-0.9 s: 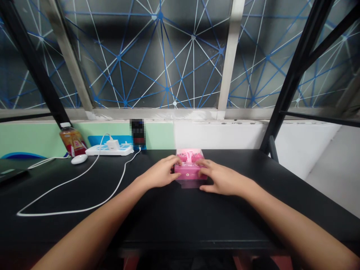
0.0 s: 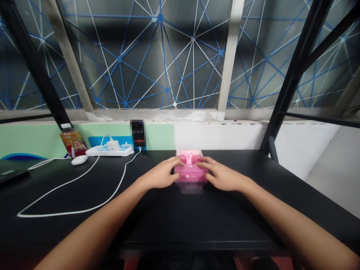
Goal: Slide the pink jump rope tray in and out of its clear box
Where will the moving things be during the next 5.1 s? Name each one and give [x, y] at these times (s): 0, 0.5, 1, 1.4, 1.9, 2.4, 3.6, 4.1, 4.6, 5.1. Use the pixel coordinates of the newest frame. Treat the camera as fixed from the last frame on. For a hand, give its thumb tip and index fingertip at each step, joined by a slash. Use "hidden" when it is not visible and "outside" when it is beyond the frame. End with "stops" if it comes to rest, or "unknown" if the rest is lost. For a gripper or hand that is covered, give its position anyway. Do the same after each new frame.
clear plastic box: [190, 165] [192, 166] [192, 162] [190, 155] [189, 154] [189, 154] [189, 152] [190, 152] [188, 154] [193, 155]
pink cardboard tray: [191, 170] [192, 171] [191, 179] [193, 198] [193, 201] [193, 201] [193, 201] [195, 202] [193, 206] [197, 197]
pink jump rope: [190, 160] [191, 162] [191, 167] [193, 179] [192, 186] [192, 185] [191, 182] [193, 182] [191, 186] [195, 178]
left hand: [176, 174]/[188, 167] [180, 173]/[189, 168] [184, 171]/[189, 166] [184, 160]/[183, 157] [180, 160]/[182, 155] [180, 161]/[181, 158] [184, 174]/[182, 171] [183, 161]/[184, 154] [180, 163]/[180, 158] [179, 167]/[185, 163]
right hand: [207, 175]/[195, 164] [203, 171]/[196, 168] [201, 199]/[197, 198] [205, 235]/[199, 238] [204, 170]/[201, 169] [199, 177]/[200, 171] [188, 198]/[182, 181] [190, 206]/[180, 192] [187, 213]/[181, 195] [190, 194]/[187, 184]

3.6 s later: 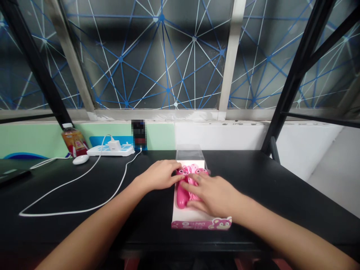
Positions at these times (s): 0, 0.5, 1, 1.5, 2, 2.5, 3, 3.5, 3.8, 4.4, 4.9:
clear plastic box: [190, 154] [191, 154] [189, 156] [194, 157] [194, 164] [193, 166] [193, 167] [192, 168] [191, 166] [191, 168] [189, 168]
pink cardboard tray: [194, 205] [196, 206] [194, 211] [198, 201] [196, 192] [193, 177] [194, 174] [193, 173] [191, 172] stops
pink jump rope: [192, 185] [194, 186] [193, 189] [196, 181] [195, 173] [193, 169] [192, 163] [192, 162] [191, 161] stops
left hand: [185, 177]/[183, 173] [184, 163]/[185, 156] [181, 165]/[181, 160] [179, 169]/[186, 165] [180, 170]/[188, 166] [183, 173]/[188, 171] [185, 177]/[188, 170] [178, 179]/[186, 170] [180, 178]/[187, 168] stops
right hand: [189, 201]/[183, 184] [191, 210]/[181, 195] [189, 218]/[182, 199] [191, 198]/[188, 187] [195, 240]/[185, 215] [206, 194]/[195, 186] [206, 179]/[202, 165] [210, 181]/[202, 169] [207, 178]/[200, 175] [205, 179]/[201, 174] [202, 177]/[194, 167]

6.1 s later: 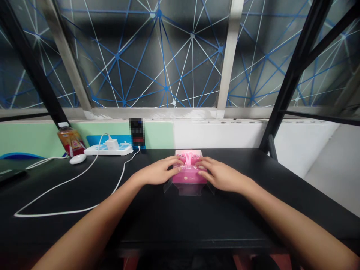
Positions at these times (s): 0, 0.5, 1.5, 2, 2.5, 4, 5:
clear plastic box: [189, 165] [189, 165] [189, 152] [187, 152] [187, 152] [187, 154] [190, 160]
pink cardboard tray: [189, 171] [190, 171] [192, 201] [191, 202] [191, 202] [192, 194] [189, 178]
pink jump rope: [188, 161] [188, 161] [193, 180] [190, 185] [189, 183] [190, 175] [189, 163]
left hand: [182, 169]/[186, 166] [182, 167]/[187, 165] [181, 157]/[181, 152] [184, 178]/[180, 171] [181, 174]/[177, 170] [175, 167]/[181, 163] [174, 168]/[180, 168]
right hand: [201, 173]/[194, 167] [201, 173]/[196, 167] [204, 237]/[187, 229] [197, 180]/[197, 171] [197, 174]/[197, 170] [192, 188]/[182, 184] [194, 206]/[183, 191]

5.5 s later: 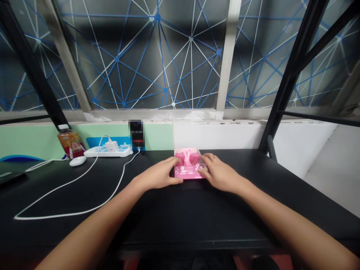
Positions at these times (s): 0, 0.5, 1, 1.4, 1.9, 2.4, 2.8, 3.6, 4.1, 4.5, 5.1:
clear plastic box: [188, 163] [187, 163] [186, 163] [186, 162] [187, 164] [186, 164] [187, 165] [186, 161] [185, 154] stops
pink cardboard tray: [188, 168] [188, 168] [187, 168] [187, 168] [187, 169] [187, 170] [187, 171] [187, 175] [186, 202] [189, 204] [189, 204]
pink jump rope: [187, 160] [187, 158] [186, 158] [186, 158] [187, 158] [186, 159] [187, 160] [185, 164] [184, 181] [188, 186] [186, 184]
left hand: [183, 178]/[184, 165] [173, 175]/[181, 167] [176, 173]/[180, 167] [176, 170]/[179, 165] [178, 173]/[183, 165] [174, 173]/[183, 165] [172, 173]/[183, 167] [179, 168]/[181, 164] [177, 158]/[176, 156] [179, 166]/[177, 166] [177, 172]/[176, 173]
right hand: [201, 172]/[198, 159] [206, 175]/[198, 164] [203, 175]/[197, 175] [201, 189]/[194, 175] [200, 173]/[192, 163] [202, 173]/[191, 162] [198, 173]/[192, 165] [197, 195]/[187, 191] [202, 243]/[187, 237] [198, 173]/[198, 168] [196, 172]/[195, 171]

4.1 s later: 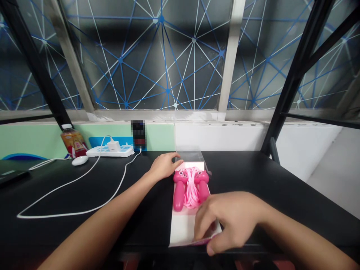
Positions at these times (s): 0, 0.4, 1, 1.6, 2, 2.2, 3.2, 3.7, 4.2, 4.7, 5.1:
clear plastic box: [190, 157] [191, 157] [191, 157] [191, 157] [190, 154] [188, 155] [193, 163] [192, 166] [193, 168] [191, 167] [189, 166]
pink cardboard tray: [192, 208] [195, 211] [195, 211] [195, 211] [195, 203] [194, 208] [193, 183] [193, 179] [193, 173] [191, 173] [189, 171]
pink jump rope: [191, 188] [195, 192] [192, 190] [192, 186] [193, 182] [191, 186] [192, 166] [192, 169] [192, 163] [191, 162] [189, 161]
left hand: [183, 162]/[180, 159] [185, 171]/[182, 170] [183, 178]/[181, 177] [185, 177]/[182, 172] [179, 163]/[183, 156] [175, 164]/[179, 159] [177, 171]/[184, 172] [183, 176]/[185, 172] [180, 175]/[183, 171] [179, 180]/[184, 170] [179, 178]/[183, 170]
right hand: [214, 258]/[196, 250] [205, 179]/[205, 173] [202, 178]/[201, 176] [189, 202]/[182, 184] [195, 201]/[182, 194] [193, 206]/[181, 199] [192, 215]/[183, 196] [203, 185]/[197, 165] [207, 177]/[202, 170] [206, 180]/[201, 172] [203, 191]/[198, 178]

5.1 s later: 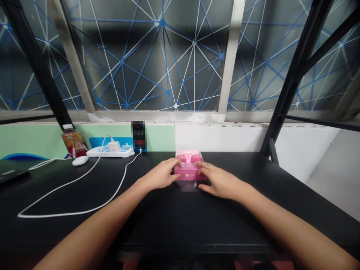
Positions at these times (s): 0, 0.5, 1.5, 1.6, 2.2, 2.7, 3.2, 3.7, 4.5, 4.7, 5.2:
clear plastic box: [189, 164] [191, 166] [191, 167] [191, 167] [192, 168] [193, 165] [190, 163] [193, 155] stops
pink cardboard tray: [189, 170] [191, 172] [191, 173] [191, 174] [192, 174] [192, 176] [193, 188] [195, 203] [195, 203] [195, 203] [194, 199]
pink jump rope: [189, 160] [191, 162] [190, 164] [191, 164] [192, 165] [192, 167] [194, 175] [196, 186] [194, 185] [192, 184] [195, 180]
left hand: [180, 175]/[183, 168] [182, 178]/[187, 168] [181, 173]/[187, 171] [183, 170]/[187, 171] [185, 170]/[188, 171] [184, 170]/[188, 171] [185, 166]/[184, 163] [185, 161]/[185, 155] [184, 175]/[182, 175] [186, 175]/[182, 173] [184, 165]/[184, 161]
right hand: [202, 187]/[197, 176] [203, 177]/[197, 167] [202, 174]/[196, 169] [202, 179]/[196, 169] [204, 173]/[198, 169] [202, 187]/[197, 168] unknown

